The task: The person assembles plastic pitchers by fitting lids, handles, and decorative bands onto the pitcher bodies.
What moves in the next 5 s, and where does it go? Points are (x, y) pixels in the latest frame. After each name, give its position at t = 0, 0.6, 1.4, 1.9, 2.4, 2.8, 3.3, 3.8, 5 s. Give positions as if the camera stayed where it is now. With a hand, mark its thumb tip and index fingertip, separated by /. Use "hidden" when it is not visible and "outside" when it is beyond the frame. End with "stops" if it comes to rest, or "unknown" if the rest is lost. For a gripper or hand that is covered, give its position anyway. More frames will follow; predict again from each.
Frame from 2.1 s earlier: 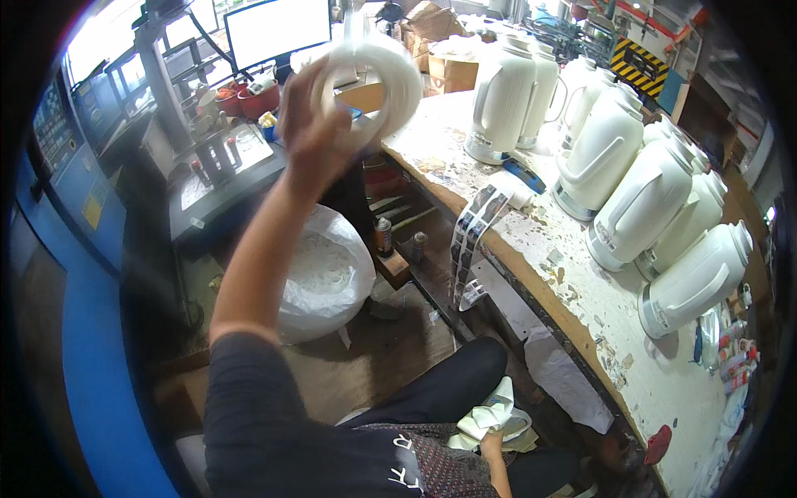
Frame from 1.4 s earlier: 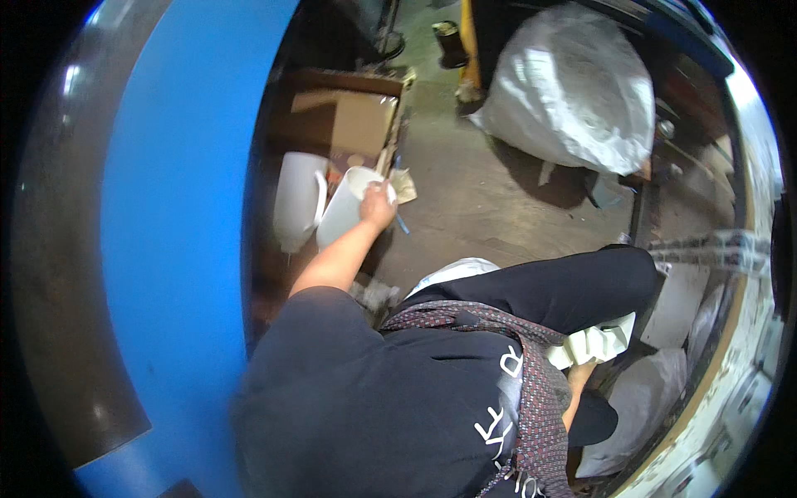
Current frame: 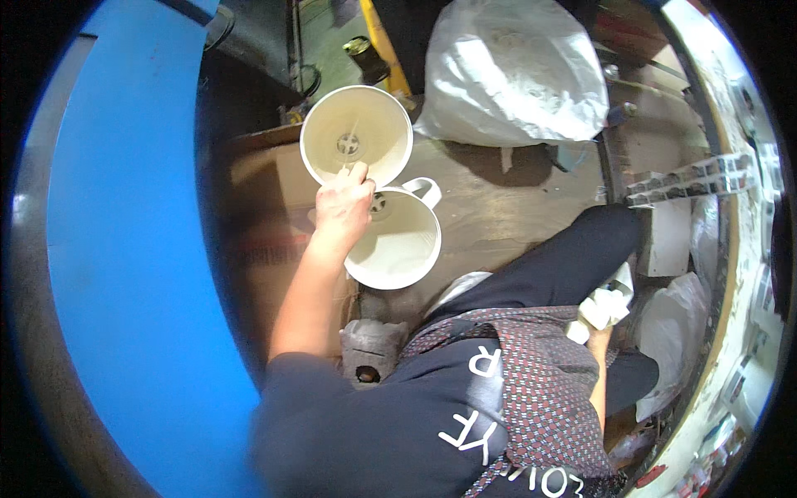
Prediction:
white plastic pitcher body: (394, 237) (683, 417) hidden hidden hidden hidden hidden hidden hidden
white plastic pitcher body: (356, 137) (632, 69) hidden hidden hidden hidden hidden hidden hidden
bundle of white label backing paper: (604, 306) (593, 310) (580, 306) (592, 315) (593, 301) (628, 326) (665, 372) (616, 345) (653, 199)
left hand: (360, 197)/(365, 195) (650, 280)/(678, 274) unknown
right hand: (597, 300)/(603, 291) (590, 317)/(595, 308) (569, 309)/(573, 300) (578, 317)/(581, 311) (582, 310)/(588, 304) (628, 326)/(640, 314) (670, 355)/(679, 342) (618, 364)/(631, 324) (637, 340)/(647, 332)

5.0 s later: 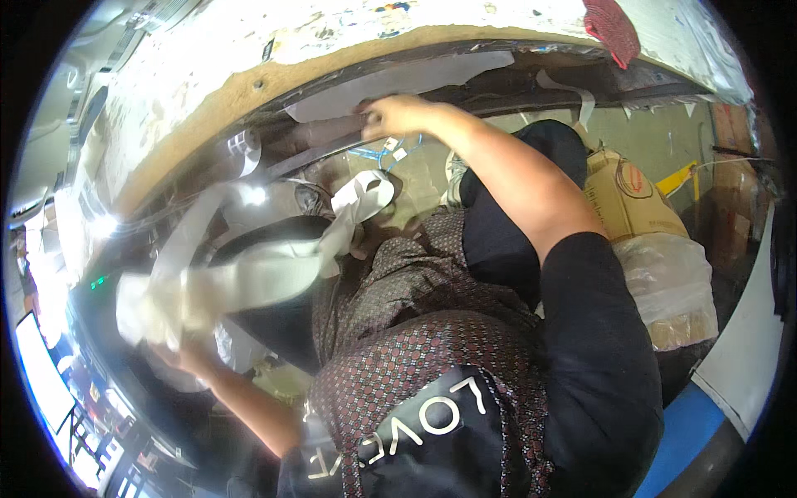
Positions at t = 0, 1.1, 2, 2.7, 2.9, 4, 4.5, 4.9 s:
bundle of white label backing paper: (205, 293) (391, 223) (475, 90) (571, 65) (511, 51) hidden hidden hidden
cardboard box with plastic liner: (648, 261) (648, 261) (648, 261) (588, 203) (524, 274) stops
left hand: (175, 315)/(155, 318) (362, 273)/(366, 254) (496, 177)/(484, 160) (568, 54)/(574, 42) (500, 49)/(499, 31) unknown
right hand: (368, 138)/(359, 111) (377, 264)/(373, 227) (625, 322)/(660, 344) (521, 213)/(519, 191) (572, 330)/(582, 325) (500, 321)/(501, 324) (491, 309)/(492, 309) (493, 299)/(497, 301)

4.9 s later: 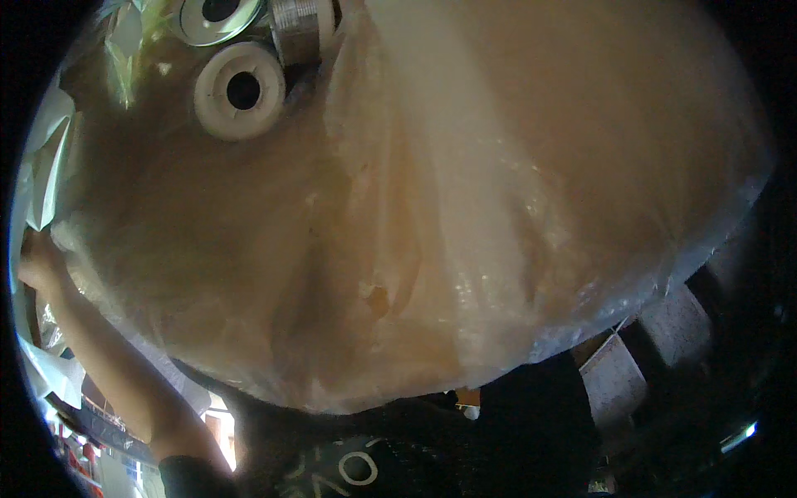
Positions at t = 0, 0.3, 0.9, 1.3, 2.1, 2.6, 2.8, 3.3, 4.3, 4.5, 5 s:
bundle of white label backing paper: hidden (48, 156) (77, 238) (101, 391) (199, 449) (248, 347) (301, 355) (254, 394) hidden hidden hidden
cardboard box with plastic liner: (374, 199) (374, 199) (374, 199) (374, 199) hidden outside outside outside hidden hidden hidden
pair of purple-banded pitcher bases: hidden hidden (534, 198) (606, 258) hidden hidden hidden (99, 76) hidden hidden hidden
right hand: (430, 187)/(437, 178) (425, 184)/(437, 174) (517, 234)/(545, 221) outside/(553, 461) unknown

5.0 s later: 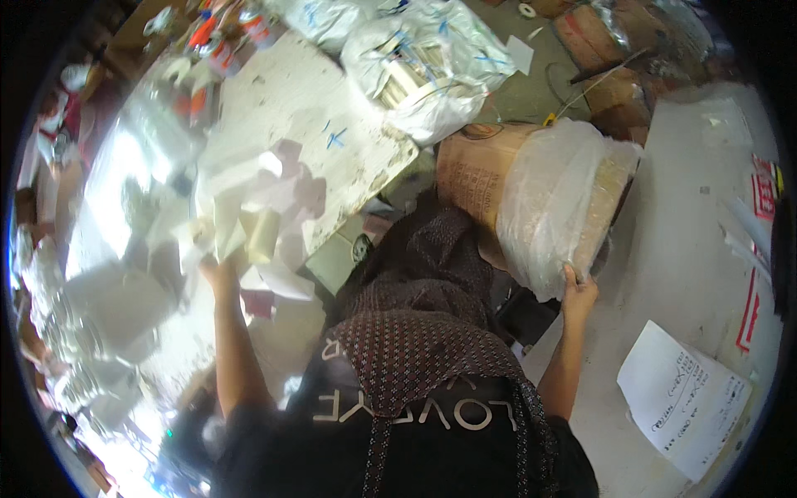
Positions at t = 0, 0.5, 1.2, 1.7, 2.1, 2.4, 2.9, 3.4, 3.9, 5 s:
bundle of white label backing paper: (237, 230) (317, 97) (400, 80) (390, 75) (383, 15) (438, 11) outside outside outside outside
cardboard box with plastic liner: (538, 202) (555, 153) (567, 127) (583, 84) (557, 28) outside outside outside outside outside
left hand: (229, 242)/(217, 232) (318, 113)/(296, 107) (397, 107)/(392, 106) (388, 103)/(383, 104) (388, 18)/(368, 20) (455, 15)/(438, 13) (497, 6)/(474, 1) outside outside outside
right hand: (569, 267)/(573, 268) (588, 203)/(591, 207) (632, 117)/(631, 116) (639, 64)/(640, 70) outside/(620, 1) outside outside outside outside outside

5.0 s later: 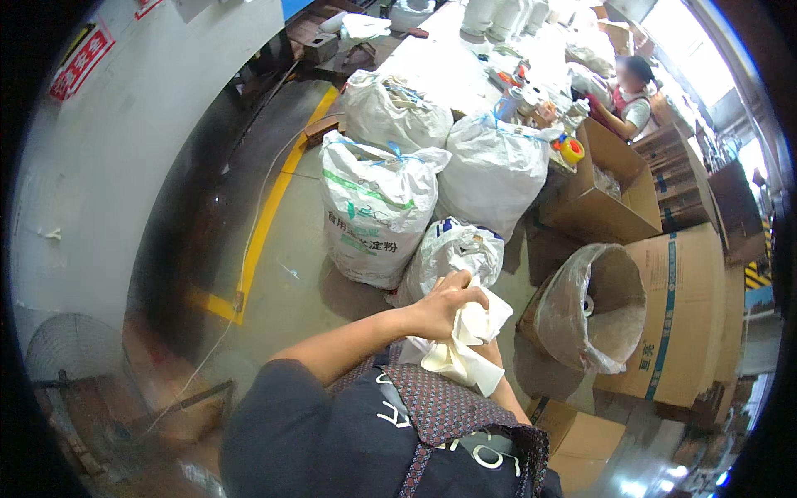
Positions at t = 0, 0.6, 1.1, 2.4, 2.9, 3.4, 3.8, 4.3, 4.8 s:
bundle of white label backing paper: (467, 336) (491, 328) (485, 329) (653, 404) (670, 399) (692, 355) (709, 298) (696, 206) (683, 138)
left hand: (473, 338)/(483, 305) (454, 321)/(469, 323) (472, 346)/(484, 332) (661, 389)/(647, 395) (676, 392)/(668, 390) (692, 348)/(689, 346) (706, 294)/(703, 284) (696, 215)/(689, 208) (681, 149)/(677, 139)
right hand: (458, 341)/(465, 314) (495, 324)/(511, 299) (511, 342)/(518, 332) (657, 410)/(654, 401) (672, 401)/(669, 397) (697, 367)/(694, 359) (717, 312)/(713, 306) (704, 209)/(703, 200) (686, 140)/(682, 138)

